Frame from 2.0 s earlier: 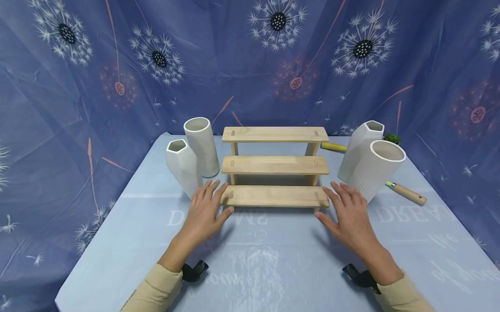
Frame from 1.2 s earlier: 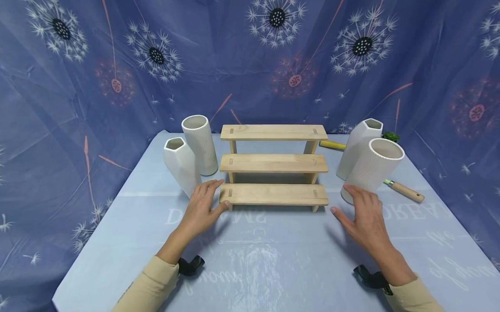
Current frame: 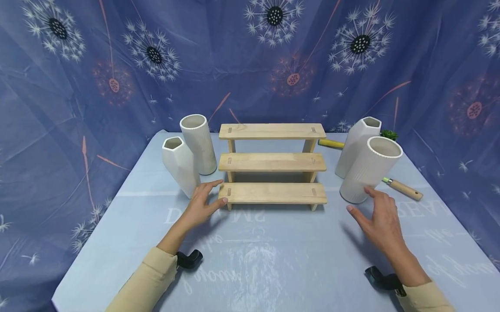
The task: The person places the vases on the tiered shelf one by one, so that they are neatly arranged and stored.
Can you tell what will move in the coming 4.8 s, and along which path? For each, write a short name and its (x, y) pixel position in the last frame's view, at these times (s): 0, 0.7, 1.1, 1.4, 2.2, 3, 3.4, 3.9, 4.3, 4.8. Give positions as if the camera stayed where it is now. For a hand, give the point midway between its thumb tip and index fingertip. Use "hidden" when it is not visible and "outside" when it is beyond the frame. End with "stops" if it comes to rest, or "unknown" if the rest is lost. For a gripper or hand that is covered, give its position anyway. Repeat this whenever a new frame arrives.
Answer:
right hand: (362, 199) (373, 192) (376, 188) (376, 184) (374, 179) (373, 174) (372, 174) (371, 174) (371, 175) (371, 180)

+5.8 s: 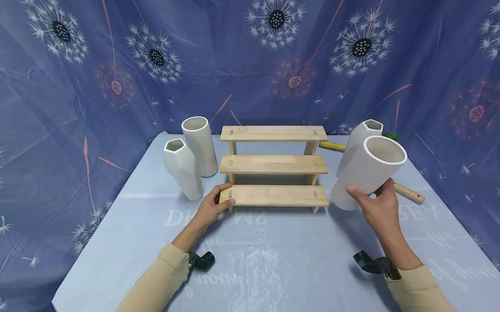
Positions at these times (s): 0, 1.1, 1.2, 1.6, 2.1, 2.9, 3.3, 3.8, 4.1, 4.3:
white ribbed cylindrical vase: (369, 172) (338, 169) (335, 169) (327, 169) (318, 168) (310, 167) (307, 168) stops
right hand: (364, 178) (334, 174) (332, 175) (323, 175) (315, 174) (308, 174) stops

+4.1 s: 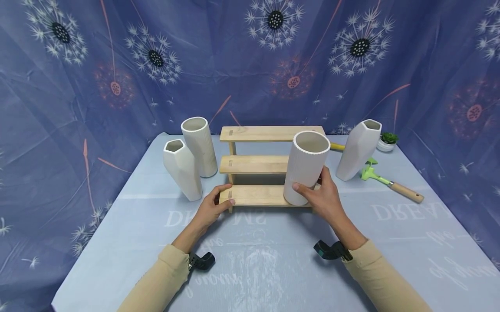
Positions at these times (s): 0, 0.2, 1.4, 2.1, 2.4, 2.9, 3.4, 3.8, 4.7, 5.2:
left hand: (232, 194) (233, 194) (232, 194) (232, 194) (232, 194) (232, 194) (232, 194) (230, 195) (212, 201) (198, 199)
right hand: (305, 173) (307, 173) (326, 181) (324, 189) (323, 191) stops

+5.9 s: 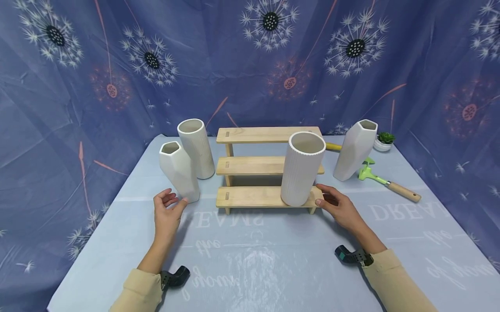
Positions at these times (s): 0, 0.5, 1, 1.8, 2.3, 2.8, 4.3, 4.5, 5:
white faceted vase: (180, 171) (180, 171) (179, 171) (179, 171) (179, 171) (178, 171) (203, 166) (211, 166) (223, 165)
left hand: (176, 195) (177, 186) (182, 185) (183, 182) (183, 182) (183, 182) (210, 179) (216, 179) (228, 179)

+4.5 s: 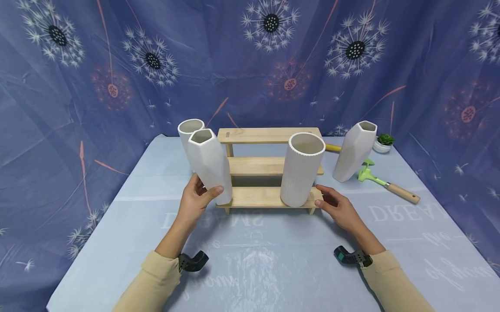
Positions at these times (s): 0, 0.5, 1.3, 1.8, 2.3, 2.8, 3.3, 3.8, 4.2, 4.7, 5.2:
white faceted vase: (211, 166) (223, 165) (236, 167) (239, 166) stops
left hand: (216, 179) (228, 179) (238, 180) (242, 179) (243, 179) (242, 179) (237, 180) (220, 182) (206, 177) (195, 173) (193, 170)

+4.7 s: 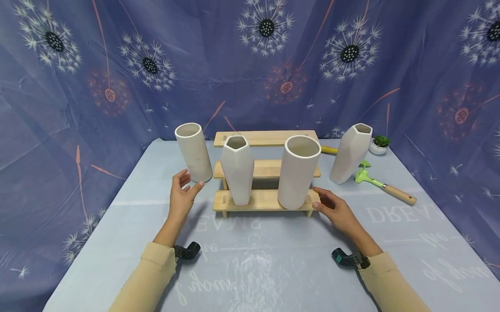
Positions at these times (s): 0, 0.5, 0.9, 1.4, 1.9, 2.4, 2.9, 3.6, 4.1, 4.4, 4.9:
white ribbed cylindrical vase: (194, 153) (194, 153) (194, 153) (194, 153) (194, 152) (194, 152) (193, 154) (188, 154) (186, 146) (184, 138) (189, 119)
left hand: (192, 176) (190, 173) (190, 169) (192, 166) (196, 165) (197, 163) (196, 165) (191, 168) (190, 161) (191, 153) (196, 136)

